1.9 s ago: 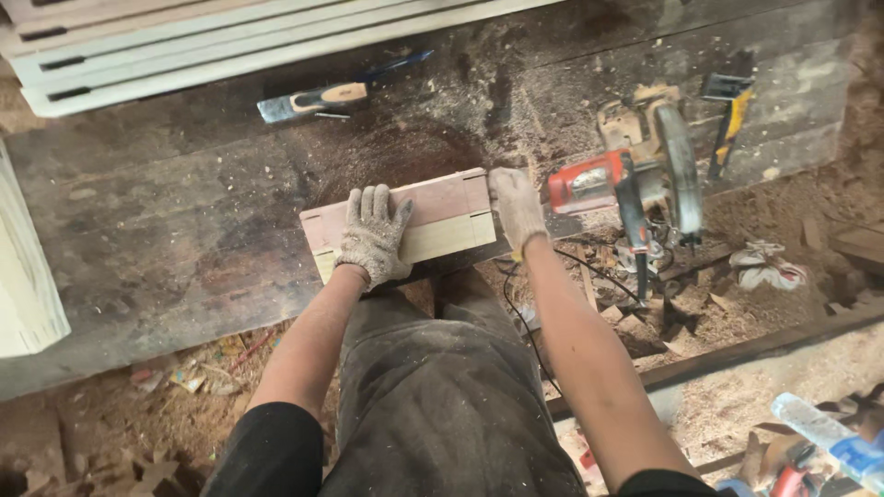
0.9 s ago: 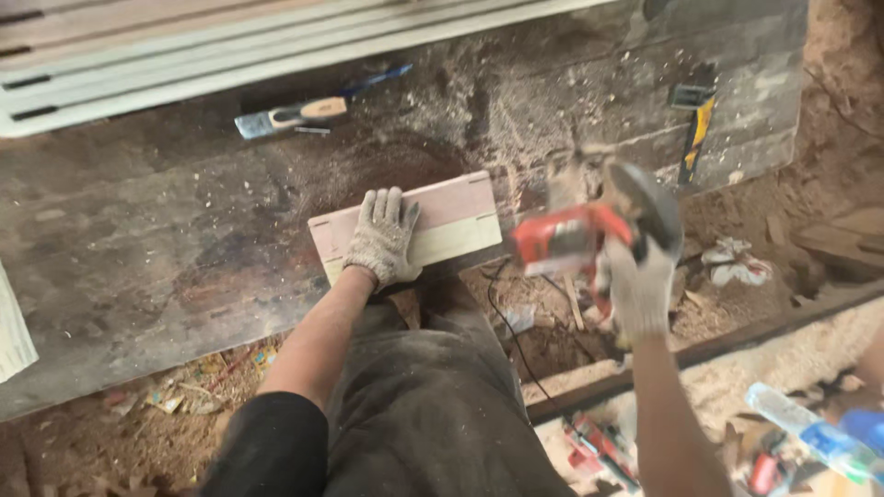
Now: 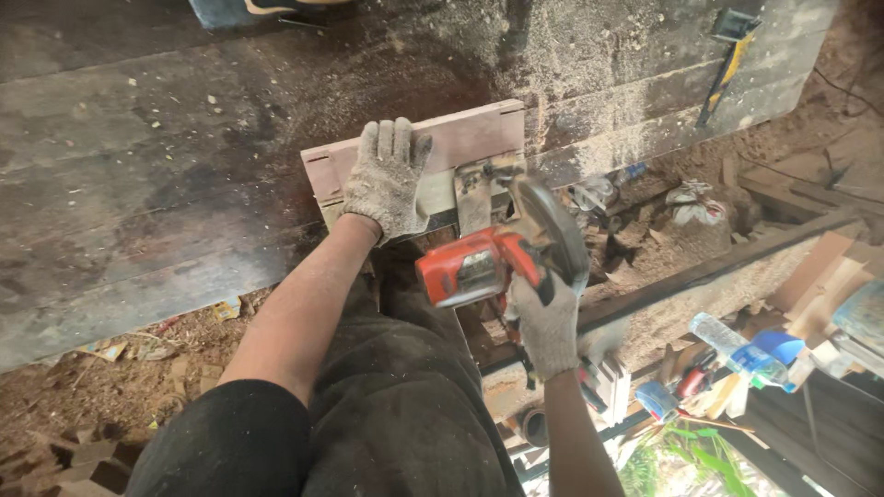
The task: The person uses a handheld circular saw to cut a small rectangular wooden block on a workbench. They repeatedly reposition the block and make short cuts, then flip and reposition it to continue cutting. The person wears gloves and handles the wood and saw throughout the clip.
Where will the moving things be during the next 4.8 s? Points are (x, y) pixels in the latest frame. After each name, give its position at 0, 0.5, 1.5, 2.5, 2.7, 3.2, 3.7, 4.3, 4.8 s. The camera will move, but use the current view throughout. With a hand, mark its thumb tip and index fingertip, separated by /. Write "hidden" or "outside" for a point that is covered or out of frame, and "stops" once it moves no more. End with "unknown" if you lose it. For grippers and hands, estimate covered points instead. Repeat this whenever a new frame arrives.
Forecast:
red circular saw: (508, 248) (509, 242) (509, 238) (506, 218) (506, 213) (507, 199) (503, 187) (501, 176) (501, 163)
pale yellow wooden block: (425, 195) (427, 196) (428, 198) (430, 198) (431, 197) (430, 196) (429, 192) (339, 224) (338, 225)
left hand: (421, 218)/(426, 138) (421, 222)/(424, 141) (424, 227)/(426, 141) (428, 223)/(425, 142) (421, 208)/(427, 143) (414, 193)/(427, 145) (415, 192)/(428, 142) (419, 200)/(423, 146) (422, 209)/(422, 155)
right hand: (520, 284)/(516, 281) (517, 279)/(514, 275) (519, 276)/(516, 270) (517, 262)/(518, 250) (518, 256)/(518, 246) (517, 241)/(517, 228) (514, 232)/(515, 219) (511, 221)/(513, 205) (514, 209)/(513, 197)

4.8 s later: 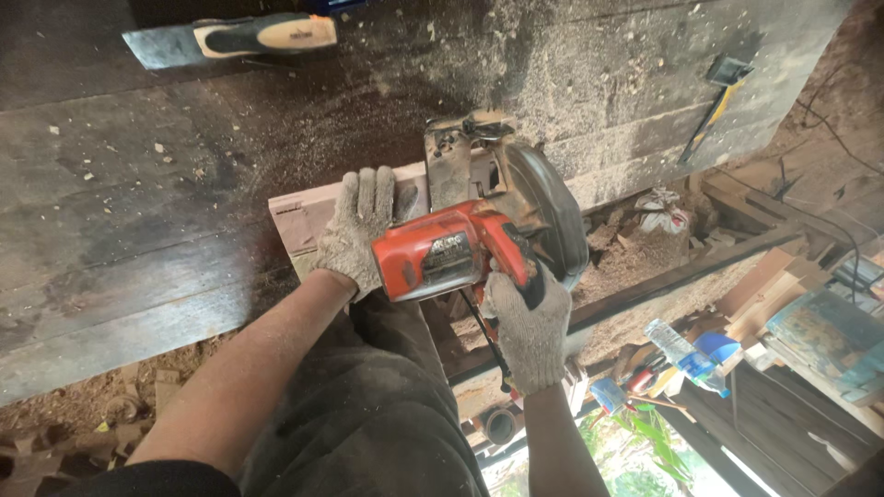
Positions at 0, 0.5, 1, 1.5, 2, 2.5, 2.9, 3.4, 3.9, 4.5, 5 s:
red circular saw: (486, 218) (486, 207) (479, 170) (570, 235) (637, 193) (641, 198) stops
pinkish wooden block: (389, 193) (389, 197) (320, 217) (398, 177) (412, 198) (364, 192) (356, 172) (356, 187) (363, 198) (367, 160) (370, 171)
pale yellow wooden block: (307, 262) (310, 268) (301, 269) (411, 216) (422, 243) (381, 237) (366, 222) (364, 236) (375, 242) (408, 199) (479, 222)
small pale wood offcut: hidden hidden hidden (498, 211) (498, 211) (498, 211) (482, 176) (495, 156) (511, 107) hidden hidden
small pink wood offcut: hidden hidden hidden (505, 170) (505, 170) (505, 170) (505, 170) (483, 151) (495, 124) hidden hidden
left hand: (398, 247)/(402, 190) (402, 245)/(404, 193) (417, 247)/(402, 187) (396, 240)/(395, 163) (411, 269)/(402, 184) (351, 224)/(357, 164) (360, 265)/(343, 173) (360, 268)/(349, 172) (369, 273)/(355, 177) (402, 239)/(325, 144) (393, 212)/(309, 162)
right hand: (499, 282)/(498, 264) (499, 271)/(498, 256) (490, 223)/(496, 210) (571, 297)/(578, 278) (614, 216)/(630, 204) (585, 244)/(602, 232) (482, 184)/(483, 173) (475, 166)/(494, 143) (503, 109)/(517, 77) (493, 198)/(486, 195) (468, 229)/(479, 193)

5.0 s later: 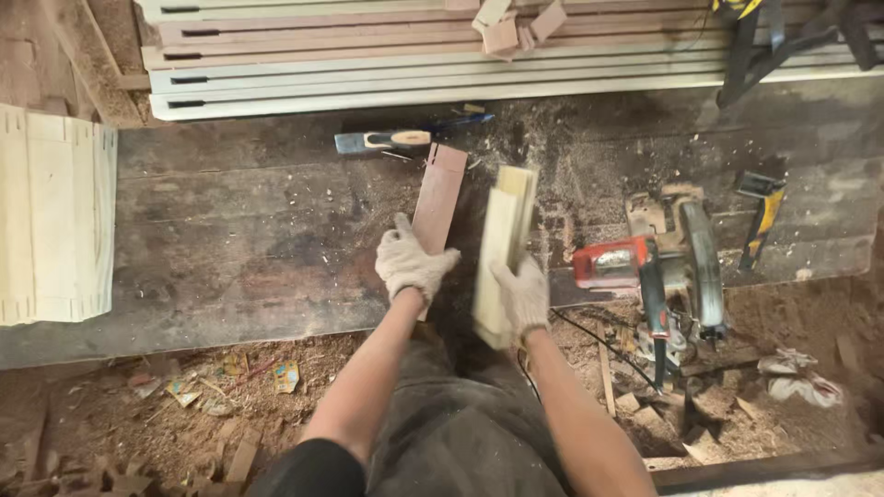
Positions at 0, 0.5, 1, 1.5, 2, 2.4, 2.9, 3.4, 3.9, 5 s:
red circular saw: (655, 262) (655, 262) (655, 262) (655, 262) (655, 262) (655, 262) (655, 262) (655, 262) (654, 254) (525, 343)
pinkish wooden block: (432, 221) (351, 231) (446, 273) (456, 251) (458, 249) (441, 251) (441, 251) (442, 251) (466, 251) (455, 247)
pale yellow wooden block: (503, 255) (459, 284) (460, 301) (452, 290) (453, 287) (443, 288) (442, 287) (443, 288) (468, 287) (460, 282)
left hand: (444, 248)/(398, 215) (345, 257)/(350, 245) (436, 256)/(438, 264) (453, 279)/(457, 222) (462, 304)/(452, 229) (453, 311)/(459, 240) (450, 309)/(460, 244) (452, 306)/(460, 242) (479, 312)/(483, 244) (446, 297)/(456, 242)
right hand: (491, 254)/(504, 236) (457, 305)/(443, 288) (479, 267)/(469, 233) (474, 277)/(471, 228) (537, 267)/(546, 257) (528, 263)/(533, 260) (551, 272)/(540, 276) (552, 272)/(539, 276) (647, 306)/(672, 284) (524, 370)/(527, 362)

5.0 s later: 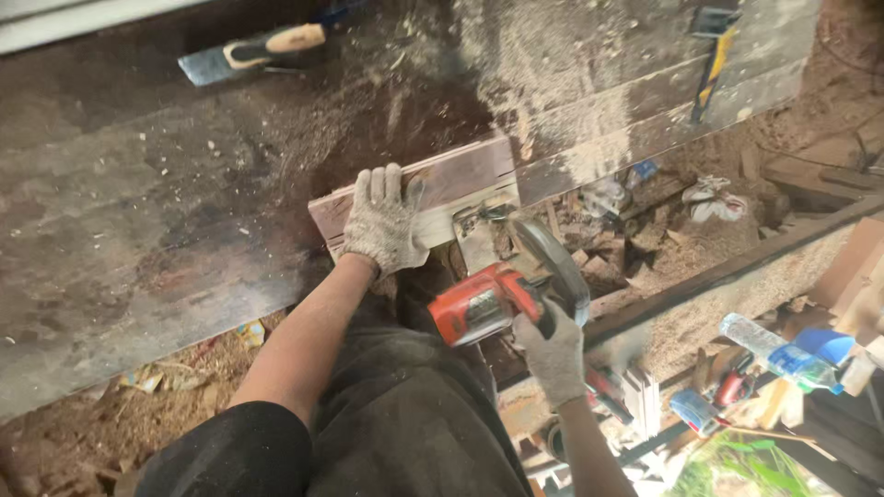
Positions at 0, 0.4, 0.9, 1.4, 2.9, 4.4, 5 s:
red circular saw: (514, 279) (496, 270) (496, 261) (497, 257) (489, 230) (482, 203) (479, 189)
pale yellow wooden block: (427, 225) (422, 230) (424, 231) (425, 233) (425, 234) (346, 268) (347, 267)
left hand: (416, 249)/(414, 179) (415, 251)/(413, 179) (416, 252)/(414, 181) (414, 256)/(414, 187) (414, 236)/(420, 184) (418, 240)/(420, 194) (423, 244)/(421, 198)
right hand: (523, 315)/(523, 303) (506, 303)/(504, 301) (509, 301)/(509, 294) (509, 299)/(508, 290) (503, 275)/(502, 264) (496, 251)/(496, 242) (495, 239)/(494, 230)

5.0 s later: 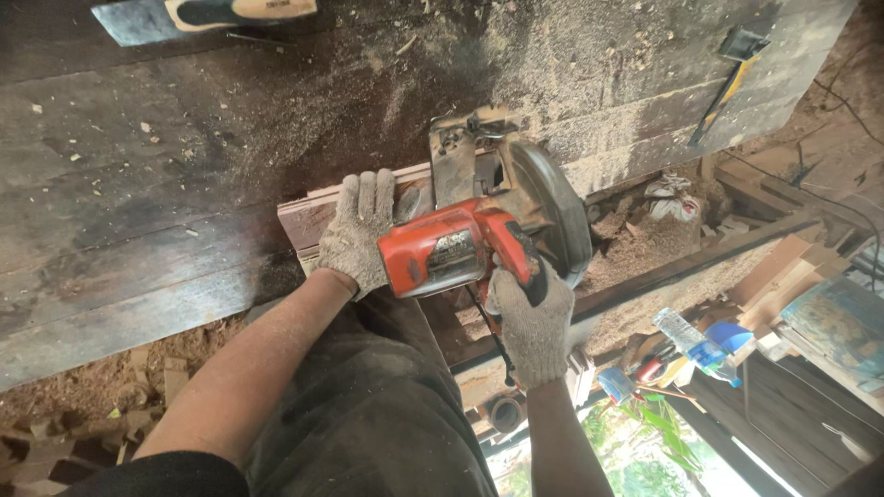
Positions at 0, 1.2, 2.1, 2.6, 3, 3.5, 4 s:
red circular saw: (490, 215) (516, 193) (654, 184) (661, 165) stops
pinkish wooden block: (398, 197) (366, 207) (444, 212) (414, 179) (400, 181) (397, 186) (387, 189)
pale yellow wooden block: (311, 262) hidden (452, 251) (421, 224) (410, 229) (407, 234) (408, 237)
small pale wood offcut: hidden hidden (549, 240) (517, 191) (495, 167) hidden hidden
small pink wood offcut: hidden hidden (554, 185) (554, 185) (517, 152) hidden hidden
left hand: (405, 247)/(407, 194) (412, 238)/(400, 187) (438, 291)/(429, 196) (415, 264)/(403, 175) (408, 263)/(397, 175) (400, 266)/(392, 177) (392, 250)/(390, 165)
right hand: (502, 277)/(500, 262) (531, 242)/(539, 216) (641, 210)/(661, 204) (512, 207)/(521, 201) (500, 171)/(512, 159) outside (477, 258)/(421, 197)

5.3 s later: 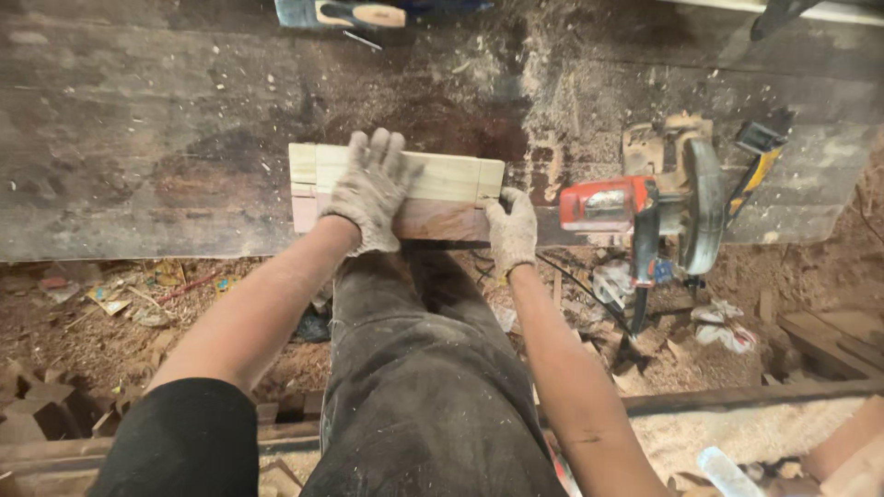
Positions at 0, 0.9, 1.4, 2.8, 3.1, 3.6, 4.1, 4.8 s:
red circular saw: (652, 203) (652, 203) (652, 203) (626, 176) (632, 193) (553, 257) (489, 281) (491, 278)
pinkish wooden block: (401, 217) (393, 217) (389, 219) (413, 214) (419, 219) (406, 216) (418, 219) (420, 228)
pale yellow wooden block: (398, 174) (391, 172) (388, 173) (406, 173) (416, 177) (399, 175) (416, 183) (416, 190)
left hand: (391, 250)/(414, 158) (381, 242)/(405, 159) (385, 244)/(404, 159) (402, 242)/(416, 161) (410, 249)/(424, 162) (403, 255)/(408, 178) (412, 244)/(426, 177) (414, 255)/(429, 181)
right hand: (485, 199)/(496, 191) (520, 207)/(509, 212) (514, 215)/(504, 214) (602, 209)/(637, 185) (608, 203)/(624, 202) (571, 284)/(576, 280) (479, 316)/(479, 317) (482, 310)/(484, 306)

